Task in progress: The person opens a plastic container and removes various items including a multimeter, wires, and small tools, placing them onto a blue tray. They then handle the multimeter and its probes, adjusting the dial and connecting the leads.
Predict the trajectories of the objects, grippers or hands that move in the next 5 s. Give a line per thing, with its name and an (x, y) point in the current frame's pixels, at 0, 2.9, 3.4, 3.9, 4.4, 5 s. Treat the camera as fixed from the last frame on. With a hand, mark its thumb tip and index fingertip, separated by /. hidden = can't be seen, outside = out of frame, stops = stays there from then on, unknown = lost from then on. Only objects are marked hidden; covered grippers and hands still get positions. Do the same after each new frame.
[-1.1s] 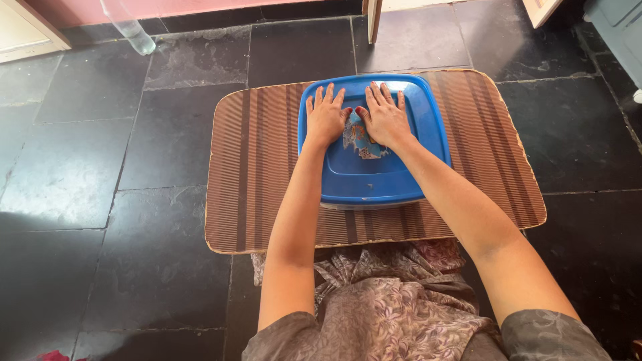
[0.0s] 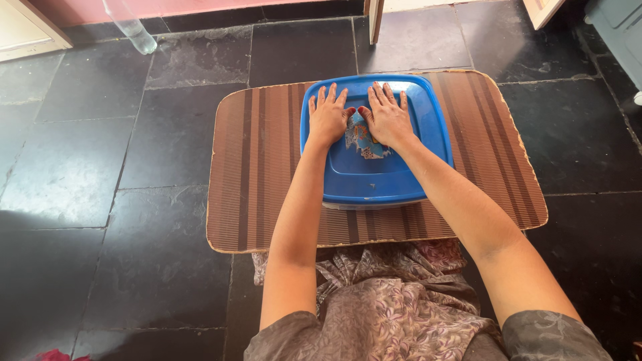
blue plastic lid with sticker: (375, 140) (375, 140) (375, 140) (369, 132) (372, 121) (458, 56)
left hand: (353, 109)/(345, 89) (386, 96)/(384, 88) (433, 77)/(416, 78) (429, 74)/(424, 70) (443, 48)/(434, 47) (283, 67)/(283, 59)
right hand: (361, 109)/(371, 88) outside (613, 281)/(607, 293) (628, 243)/(632, 231) (438, 121)/(442, 110) (532, 88)/(523, 84)

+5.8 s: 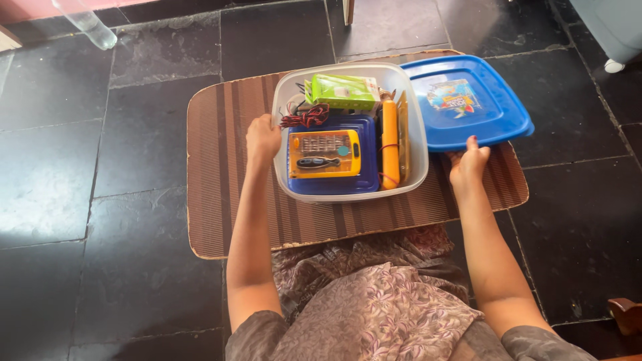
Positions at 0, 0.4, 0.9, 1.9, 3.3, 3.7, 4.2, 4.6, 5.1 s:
blue plastic lid with sticker: (459, 101) (433, 103) (420, 103) stops
clear plastic container: (349, 131) (306, 137) (294, 132) stops
green cardboard box: (343, 91) (343, 91) (343, 91) (343, 91) (281, 91) (290, 81) (409, 96) (408, 113) (406, 114)
left hand: (274, 126)/(271, 124) (233, 134)/(229, 126) (301, 147)/(300, 115) outside (309, 280)/(331, 246) (281, 186)/(263, 161) (307, 144)/(304, 133) (366, 151)/(365, 137) (359, 288)/(326, 272)
right hand: (475, 137)/(474, 137) (436, 146)/(427, 149) (405, 158)/(399, 170) (402, 160)/(397, 170) (309, 112)/(296, 76) (323, 95)/(315, 73) (424, 120)/(431, 99) (417, 131)/(416, 116) (384, 125)/(383, 112)

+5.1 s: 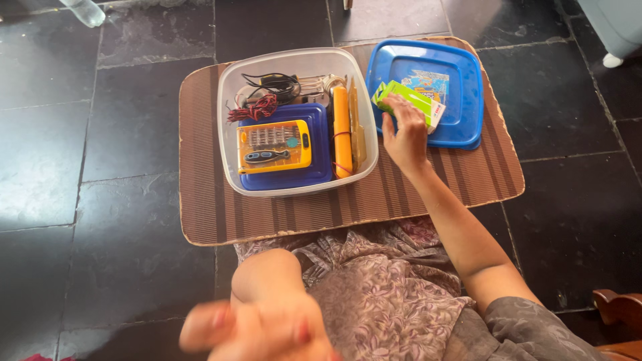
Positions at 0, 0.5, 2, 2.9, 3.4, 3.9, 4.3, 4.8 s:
yellow screwdriver bit set case: (274, 145) (274, 145) (449, 93) (444, 77) stops
left hand: (369, 287)/(335, 272) (218, 217)/(218, 207) (316, 103)/(314, 106) outside (313, 132)/(319, 120) (258, 116)/(262, 111) (257, 112)/(255, 108) (270, 120)/(261, 105)
right hand: (386, 115)/(386, 102) (315, 156)/(307, 122) (435, 113)/(460, 92) (374, 135)/(374, 127) (393, 143)/(383, 134) (408, 140)/(402, 132) (372, 171)/(369, 165) (457, 352)/(432, 344)

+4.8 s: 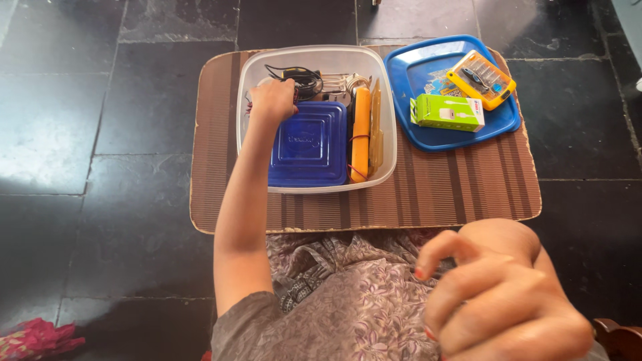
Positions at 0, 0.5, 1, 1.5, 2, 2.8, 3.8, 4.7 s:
red and black wire bundle: (273, 102) (335, 81) (431, 66) (408, 94) (411, 107) stops
soldering iron with black cord: (300, 80) (300, 80) (300, 80) (291, 81) (292, 84) (307, 85) (363, 84) (364, 94)
left hand: (294, 109)/(286, 93) (346, 57)/(338, 47) (338, 76)/(334, 69) (322, 78)/(331, 75) (312, 72)/(314, 73) (301, 73)/(301, 77) (362, 72)/(364, 69) (349, 75)/(345, 78)
right hand: outside (335, 89)/(359, 44) (425, 73)/(444, 52) (409, 102)/(418, 80) (361, 97)/(357, 89) (354, 108)/(352, 100) (353, 94)/(374, 60) (364, 89)/(364, 80)

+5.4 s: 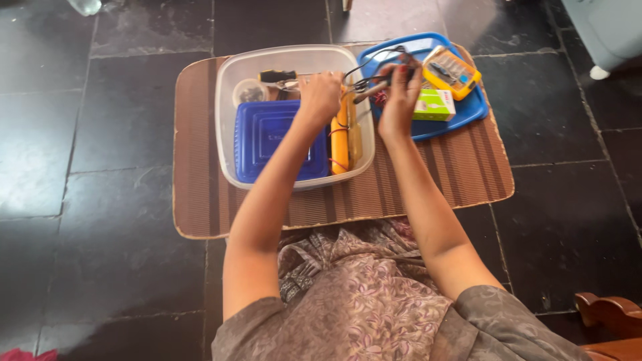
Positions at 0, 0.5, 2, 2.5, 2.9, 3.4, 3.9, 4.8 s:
soldering iron with black cord: (383, 78) (476, 66) (406, 92) stops
coiled white cable: (299, 83) (299, 83) (295, 86) (295, 86) (299, 52) (399, 45) (407, 72) (394, 82)
left hand: (335, 90)/(339, 82) (372, 134)/(370, 114) (371, 139)/(368, 138) (371, 141)/(367, 138) (370, 140)/(367, 137) (369, 140)/(367, 139) (434, 184)/(446, 156) (372, 228)/(385, 200)
right hand: (403, 67)/(401, 60) (465, 62)/(473, 51) (308, 97)/(303, 79) (308, 86)/(309, 82) (323, 48)/(320, 45) (421, 35)/(419, 33) (414, 64)/(415, 58) (329, 75)/(327, 71)

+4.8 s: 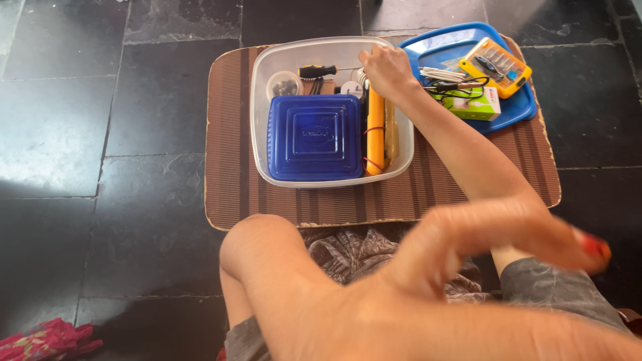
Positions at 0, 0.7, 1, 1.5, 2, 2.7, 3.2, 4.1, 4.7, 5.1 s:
black and yellow screwdriver: (319, 71) (319, 71) (319, 71) (319, 71) (323, 73) (378, 36) (453, 73) (449, 61) stops
left hand: (492, 269)/(500, 234) (339, 110)/(333, 82) (340, 116)/(335, 85) stops
right hand: (372, 67)/(370, 62) (368, 80)/(367, 71) (366, 79)/(365, 70) (364, 79)/(364, 75) (357, 72)/(358, 70) (408, 18)/(410, 24) (479, 73)/(484, 70) (446, 343)/(437, 350) (364, 63)/(356, 54) (365, 75)/(362, 68)

